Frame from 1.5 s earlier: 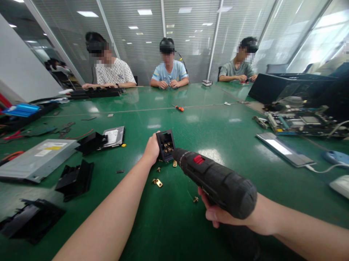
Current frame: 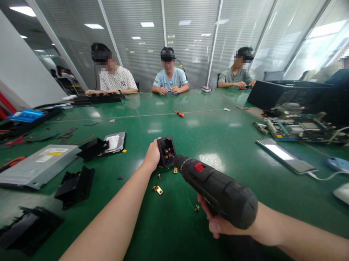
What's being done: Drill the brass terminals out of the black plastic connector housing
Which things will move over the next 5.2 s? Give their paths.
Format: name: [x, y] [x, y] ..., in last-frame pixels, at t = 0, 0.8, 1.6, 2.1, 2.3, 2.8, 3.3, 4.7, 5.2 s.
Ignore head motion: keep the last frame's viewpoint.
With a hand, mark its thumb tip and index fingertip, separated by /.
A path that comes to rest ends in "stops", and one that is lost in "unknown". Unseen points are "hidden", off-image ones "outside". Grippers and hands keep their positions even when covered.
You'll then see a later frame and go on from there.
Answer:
black cordless drill: [216, 191] [218, 188] [217, 187] [219, 182] [220, 182] [219, 184] [216, 186] stops
right hand: [207, 237]/[193, 204] [237, 239]/[205, 217] [243, 245]/[203, 210] [243, 228]/[204, 208] [241, 230]/[206, 211] [241, 227]/[203, 210] [237, 226]/[201, 208] stops

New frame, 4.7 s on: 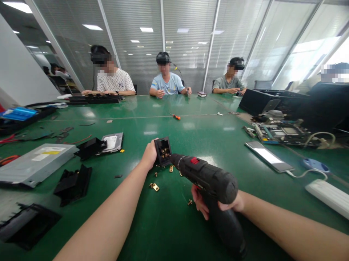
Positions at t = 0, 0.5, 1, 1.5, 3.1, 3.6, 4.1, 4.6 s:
black cordless drill: [206, 178] [206, 179] [208, 178] [208, 179] [207, 181] [205, 185] stops
right hand: [223, 213]/[194, 200] [223, 213]/[193, 201] [224, 212]/[193, 200] [226, 212]/[193, 200] [222, 218]/[191, 201] [217, 223]/[192, 212] [216, 217]/[187, 200] [217, 221]/[185, 192]

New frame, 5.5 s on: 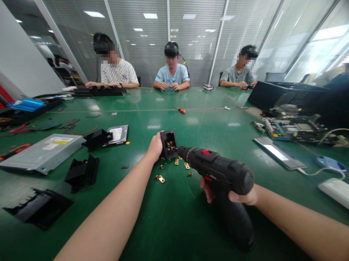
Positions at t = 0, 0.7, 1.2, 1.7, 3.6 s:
black cordless drill: [217, 170] [217, 170] [214, 172] [213, 173] [208, 171]
right hand: [229, 206]/[205, 189] [228, 207]/[200, 179] [226, 208]/[204, 188] [226, 210]/[204, 191] [227, 210]/[204, 197]

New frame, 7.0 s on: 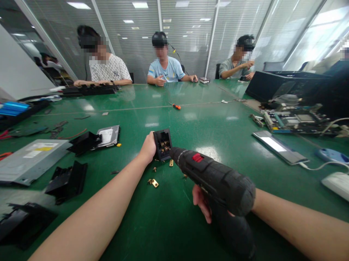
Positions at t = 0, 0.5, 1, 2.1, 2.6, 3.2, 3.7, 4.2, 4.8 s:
black cordless drill: hidden hidden [212, 178] [213, 174] [212, 175] [209, 183] [211, 181] [211, 184] [214, 168]

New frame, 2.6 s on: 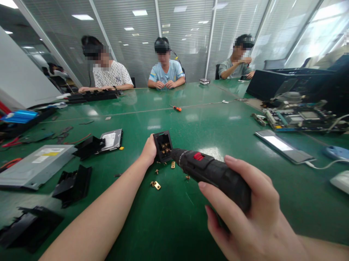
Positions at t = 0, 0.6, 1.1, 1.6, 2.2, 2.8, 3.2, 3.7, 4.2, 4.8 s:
black cordless drill: [212, 176] [209, 184] [212, 182] [212, 185] [215, 169] [207, 182] [207, 183] [214, 172] [214, 175] [212, 175]
right hand: [217, 198]/[201, 186] [220, 209]/[234, 155] [207, 216]/[206, 214] [204, 211]/[210, 214] [205, 204]/[196, 185] [209, 215]/[213, 206] [219, 230]/[193, 193] [239, 207]/[206, 196] [235, 206]/[200, 199] [232, 203]/[200, 200]

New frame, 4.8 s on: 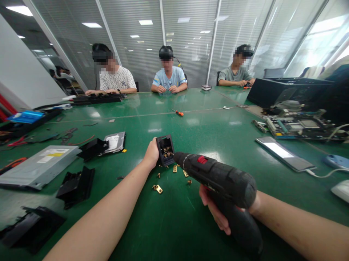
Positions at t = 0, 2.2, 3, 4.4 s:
black cordless drill: [215, 180] [216, 181] [219, 171] [216, 175]
right hand: [234, 208]/[203, 205] [238, 217]/[198, 199] [223, 191]/[212, 155] [222, 200]/[211, 194]

